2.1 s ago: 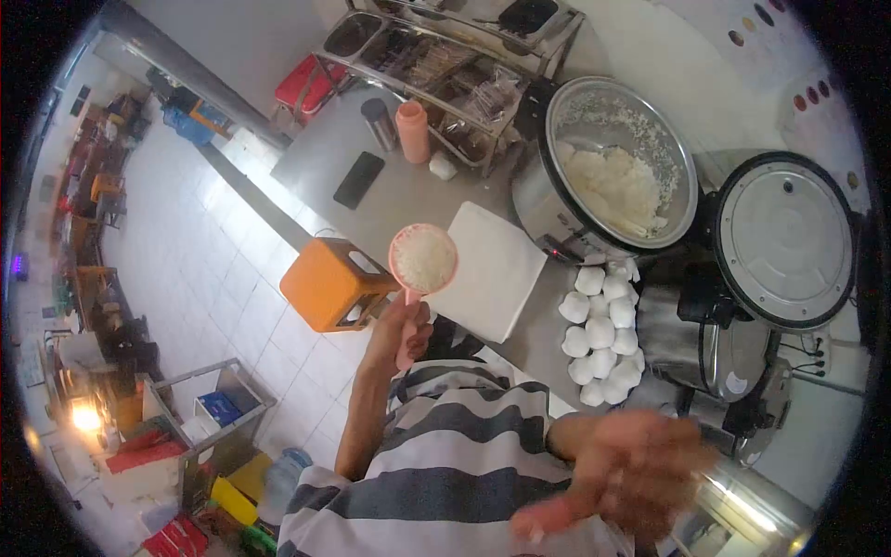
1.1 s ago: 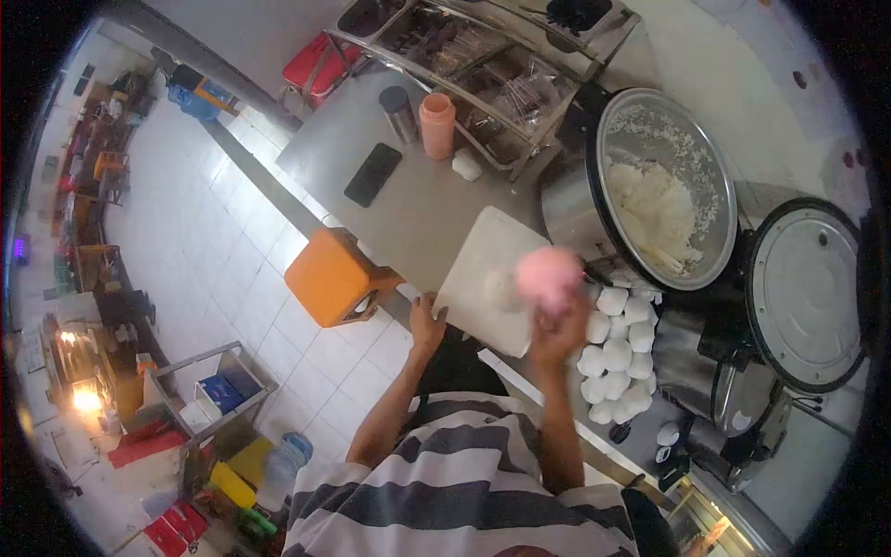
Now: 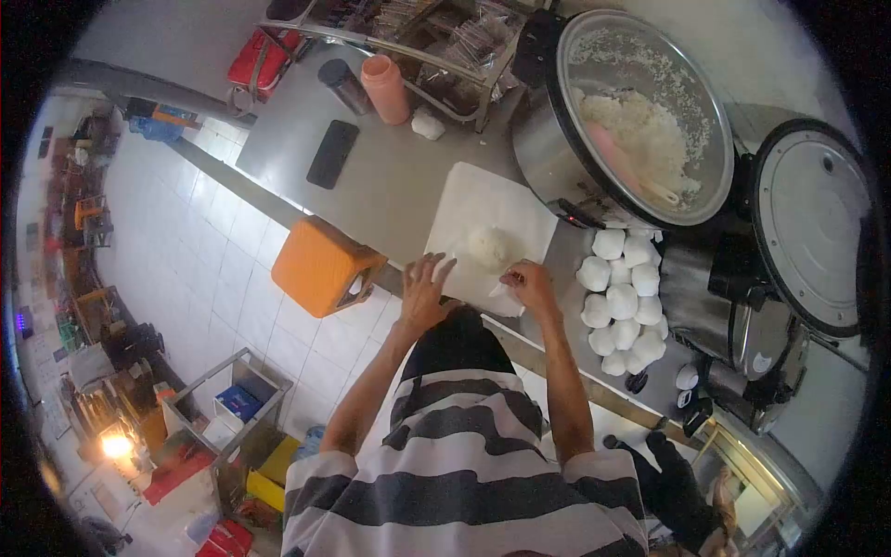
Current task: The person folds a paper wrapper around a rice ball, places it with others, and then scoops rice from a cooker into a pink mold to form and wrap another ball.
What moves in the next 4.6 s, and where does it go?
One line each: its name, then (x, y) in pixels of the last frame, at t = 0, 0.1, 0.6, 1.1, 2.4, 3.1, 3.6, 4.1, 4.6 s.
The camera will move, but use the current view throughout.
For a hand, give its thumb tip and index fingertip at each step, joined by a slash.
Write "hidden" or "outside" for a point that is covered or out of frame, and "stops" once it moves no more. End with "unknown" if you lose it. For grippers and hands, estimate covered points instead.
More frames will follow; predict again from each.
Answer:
white paper wrapper: (487, 240) (489, 239) (489, 241) (481, 280) (477, 264) (486, 284) (481, 281) (486, 275) (488, 284)
left hand: (452, 293)/(453, 267) (446, 289)/(452, 268) (424, 287)/(431, 283) (434, 255)/(429, 255) (438, 236)/(447, 221) (456, 270)/(467, 255) (449, 276)/(463, 265) (462, 265)/(466, 262) (468, 278)/(475, 265)
right hand: (504, 279)/(511, 280) (505, 274)/(515, 275) (513, 318)/(511, 303) (525, 289)/(523, 293) (490, 308)/(485, 295) (510, 294)/(509, 279) (508, 299)/(507, 285) (511, 285)/(508, 280) (515, 283)/(517, 268)

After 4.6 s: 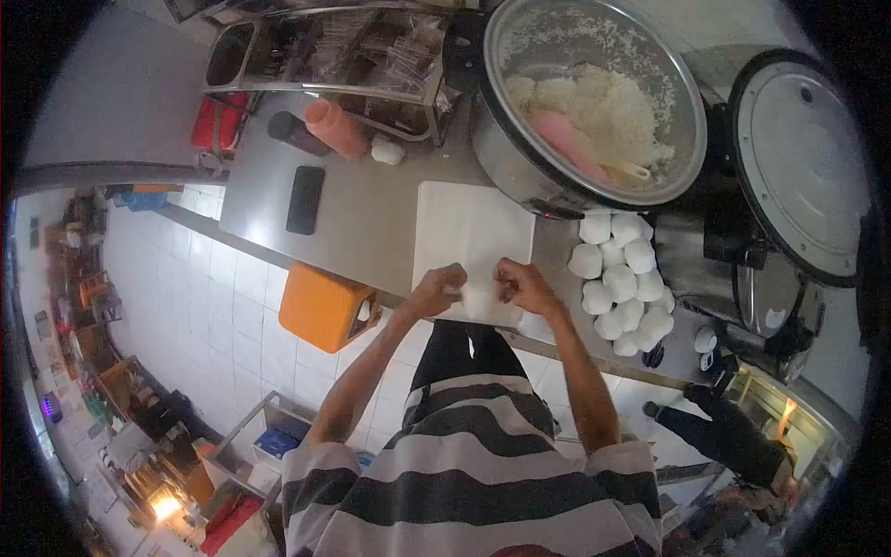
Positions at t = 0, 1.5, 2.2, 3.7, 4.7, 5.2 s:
pink rice mold with handle: (560, 138) (560, 138) (566, 115) (454, 119) (450, 125) (446, 125)
white rice paddle: (622, 167) (622, 167) (622, 167) hidden (567, 84) (566, 81)
white paper wrapper: (479, 297) (615, 258) hidden hidden hidden hidden
left hand: (458, 295)/(461, 282) (533, 321)/(527, 298) (512, 197)/(515, 176) (514, 133)/(501, 128) (513, 139)/(496, 132) (509, 140)/(499, 137)
right hand: (504, 292)/(503, 277) (596, 259)/(626, 246) (586, 140)/(591, 125) (582, 92)/(581, 89) (588, 141)/(590, 135) (519, 142)/(518, 131)

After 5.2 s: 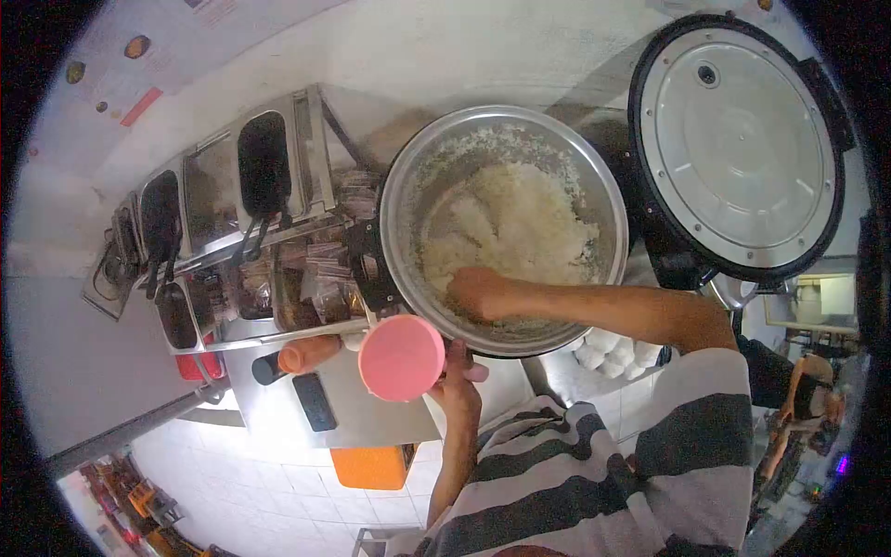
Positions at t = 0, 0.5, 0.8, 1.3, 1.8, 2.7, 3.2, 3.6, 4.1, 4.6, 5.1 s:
pink rice mold with handle: (402, 358) (407, 361) (407, 355) (387, 355) (485, 254) (525, 296) (525, 332) (478, 302) (489, 282) (495, 300) (562, 393)
white rice paddle: (473, 226) (473, 220) (466, 220) (472, 247) (529, 206) (477, 233) (462, 272) (503, 281) (545, 334) (558, 304) (510, 312)
molded rice ball: hidden hidden hidden (457, 247) (483, 240) (528, 301) (525, 339) (484, 319) (510, 305) (514, 342) (562, 410)
left hand: (456, 344)/(447, 344) (454, 345)/(447, 345) (459, 344)/(448, 343) (410, 409)/(414, 394) (521, 320)/(516, 318) (543, 378)/(532, 355) (532, 408)/(528, 381) (516, 394)/(499, 372) (532, 380)/(524, 367) (537, 419)/(531, 415) (563, 462)/(562, 443)
right hand: (462, 309)/(456, 296) (492, 271)/(497, 266) (474, 268)/(481, 267) (504, 244)/(498, 250) (585, 264)/(576, 227) (510, 233)/(511, 223) (489, 267)/(483, 268) (592, 329)/(567, 312) (620, 396)/(601, 372) (572, 310)/(555, 287) (579, 420)/(549, 413)

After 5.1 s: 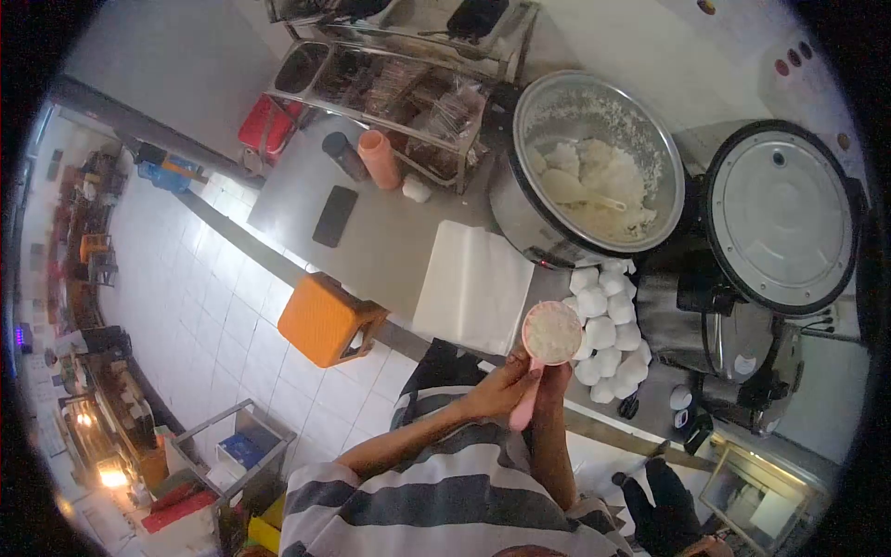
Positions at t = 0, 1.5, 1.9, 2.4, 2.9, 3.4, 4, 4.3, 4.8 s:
pink rice mold with handle: (550, 337) (538, 263) (563, 165) stops
white paper wrapper: (473, 287) (473, 287) (472, 285) (475, 286) (469, 325) (472, 323) (459, 317) (465, 320) (468, 322)
molded rice ball: (551, 333) (465, 293) (465, 293) (465, 293) hidden hidden hidden hidden hidden
left hand: (530, 369)/(540, 351) (417, 325)/(421, 328) (414, 315)/(410, 312) (428, 320)/(438, 296) (430, 307)/(430, 305) (465, 356)/(472, 332) (464, 356)/(472, 328) (457, 362)/(460, 345) (451, 320)/(450, 308)
right hand: (562, 347)/(538, 327) (506, 281)/(537, 263) (520, 286)/(534, 265) (502, 346)/(492, 334) (508, 326)/(507, 332) (513, 301)/(517, 294) (477, 305)/(479, 303) (471, 341)/(468, 332) (485, 334)/(489, 317)

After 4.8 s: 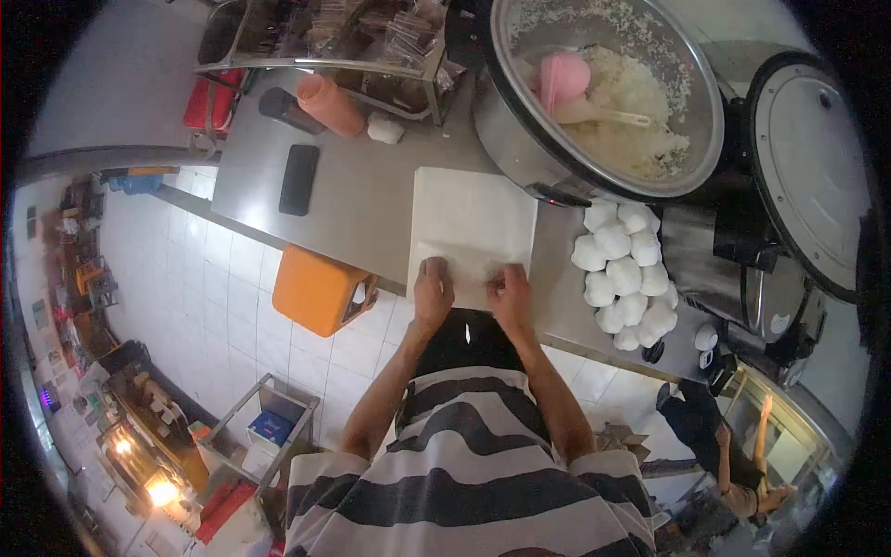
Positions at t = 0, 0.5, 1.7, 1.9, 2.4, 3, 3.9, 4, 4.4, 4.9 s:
pink rice mold with handle: (564, 78) (564, 78) (564, 78) (564, 78) (564, 78) (564, 78) (564, 78) (554, 82) (587, 62) (543, 50)
white paper wrapper: (469, 272) (464, 273) (482, 294) (526, 363) (553, 389) (627, 437) hidden hidden hidden hidden
left hand: (448, 278)/(445, 265) (438, 277)/(447, 265) (450, 277)/(452, 265) (468, 322)/(469, 300) (467, 321)/(459, 303) (536, 322)/(548, 314) (434, 255)/(437, 240) (454, 234)/(458, 219) (467, 149)/(440, 99) (496, 101)/(502, 81)
right hand: (489, 289)/(492, 269) (499, 291)/(494, 275) (488, 289)/(496, 272) (499, 313)/(497, 285) (510, 325)/(506, 300) (565, 370)/(568, 335) (620, 92)/(617, 77) (565, 80)/(560, 66) (603, 27)/(583, 18) (633, 89)/(626, 71)

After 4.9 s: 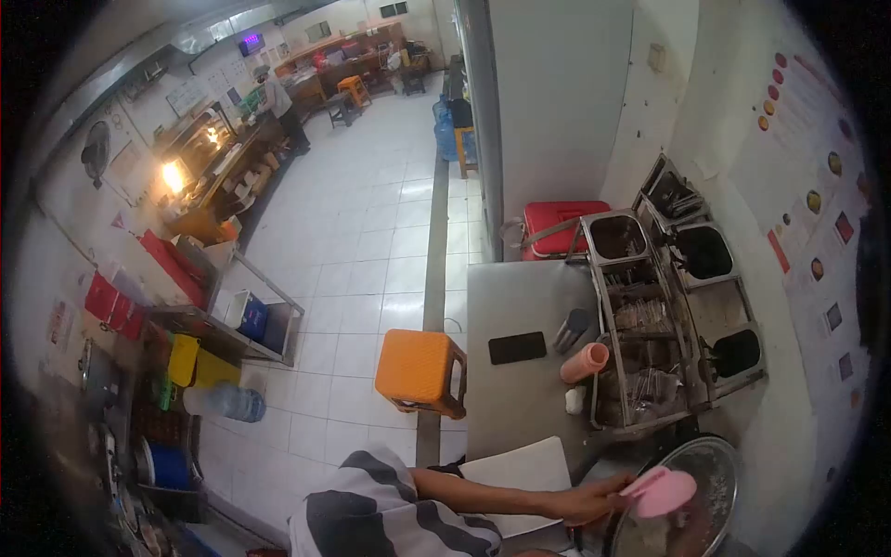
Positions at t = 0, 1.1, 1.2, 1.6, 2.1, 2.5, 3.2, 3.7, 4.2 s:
pink rice mold with handle: (663, 492) (605, 442) (617, 446) (623, 445) (615, 443) (623, 445) (679, 508) (681, 499) (690, 502)
white rice paddle: hidden (642, 489) (643, 491) (644, 498) (635, 494) (628, 490) (702, 521) (697, 516) (705, 516)
left hand: (632, 499)/(641, 489) (604, 461)/(603, 472) (614, 467)/(610, 475) (632, 490)/(627, 484) (625, 491)/(621, 483) (633, 489)/(627, 483) (663, 528)/(662, 529) stops
right hand: (669, 528)/(679, 518) (630, 505)/(633, 500) (647, 512)/(647, 507) (620, 517)/(624, 514) (635, 519)/(634, 522) (640, 501)/(635, 500) (674, 549)/(700, 529) outside/(679, 540) outside/(687, 541)

